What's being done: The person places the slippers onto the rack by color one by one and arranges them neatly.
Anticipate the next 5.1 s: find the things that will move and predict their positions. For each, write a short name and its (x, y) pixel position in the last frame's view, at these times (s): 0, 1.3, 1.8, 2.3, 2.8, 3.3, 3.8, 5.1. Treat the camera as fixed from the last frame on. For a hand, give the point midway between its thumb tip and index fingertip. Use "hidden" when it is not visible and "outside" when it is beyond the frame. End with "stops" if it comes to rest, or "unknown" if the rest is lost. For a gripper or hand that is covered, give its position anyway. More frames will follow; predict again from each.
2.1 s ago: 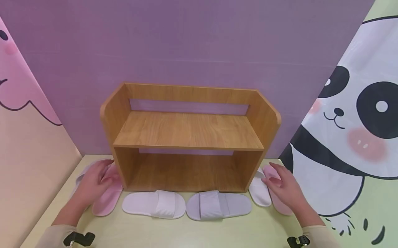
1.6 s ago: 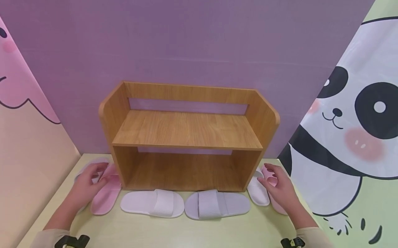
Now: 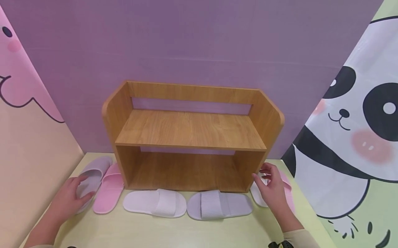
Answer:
lavender slipper: (92, 180) (92, 179) (92, 179) (92, 179) (94, 176) (94, 168) (95, 164) (88, 148)
left hand: (102, 183) (98, 189) (98, 189) (98, 189) (99, 186) (100, 180) (101, 178) (99, 168)

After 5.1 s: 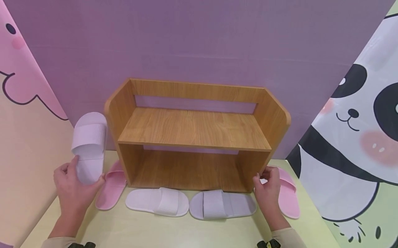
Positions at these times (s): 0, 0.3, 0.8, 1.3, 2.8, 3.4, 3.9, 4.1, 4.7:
lavender slipper: (90, 147) (87, 146) (85, 145) (88, 146) (136, 132) (141, 128) (144, 127) stops
left hand: (102, 166) (100, 166) (99, 165) (100, 167) (141, 151) (146, 143) (150, 140) (150, 138) (150, 136)

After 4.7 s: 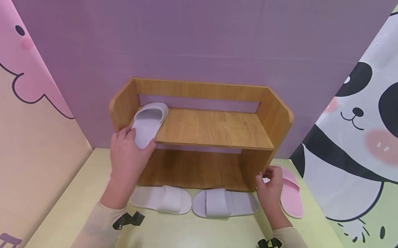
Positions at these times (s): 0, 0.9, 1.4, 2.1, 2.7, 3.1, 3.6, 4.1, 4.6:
left hand: (153, 135) (157, 133) (151, 140) (134, 152) (141, 158) stops
right hand: (268, 169) (268, 169) (268, 169) (268, 169) (267, 170) (268, 171) (261, 182) (246, 198) (246, 203)

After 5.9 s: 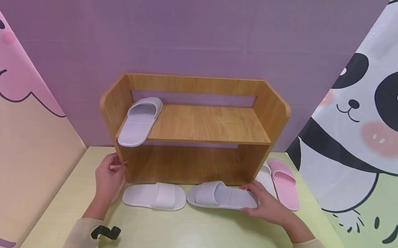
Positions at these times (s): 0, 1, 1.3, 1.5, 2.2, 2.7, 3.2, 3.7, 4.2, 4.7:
lavender slipper: (222, 196) (223, 175) (220, 169) (217, 165) (210, 143) (203, 129) (198, 121) (190, 117) (185, 119) (182, 121)
right hand: (246, 197) (250, 182) (250, 177) (247, 173) (240, 155) (227, 141) (219, 129) (209, 127) (202, 132) (197, 137)

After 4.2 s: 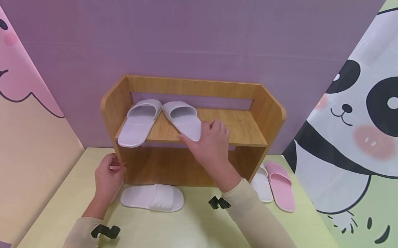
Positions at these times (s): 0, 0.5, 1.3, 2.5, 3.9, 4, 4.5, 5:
lavender slipper: (183, 121) (181, 123) (173, 125) stops
right hand: (200, 133) (195, 138) (185, 144) (186, 145) (254, 180) (259, 182) (278, 189) (287, 191)

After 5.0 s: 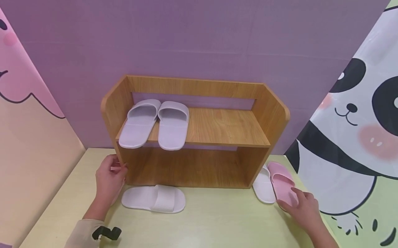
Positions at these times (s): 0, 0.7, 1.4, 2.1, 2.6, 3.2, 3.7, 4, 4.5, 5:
pink slipper: (283, 186) (282, 185) (283, 184) (288, 178) (293, 167) (299, 159) (306, 153) (309, 151) (311, 145) (285, 140)
right hand: (290, 192) (286, 192) (285, 192) (291, 186) (293, 178) (298, 171) (303, 169) (306, 169) (306, 167) (285, 160)

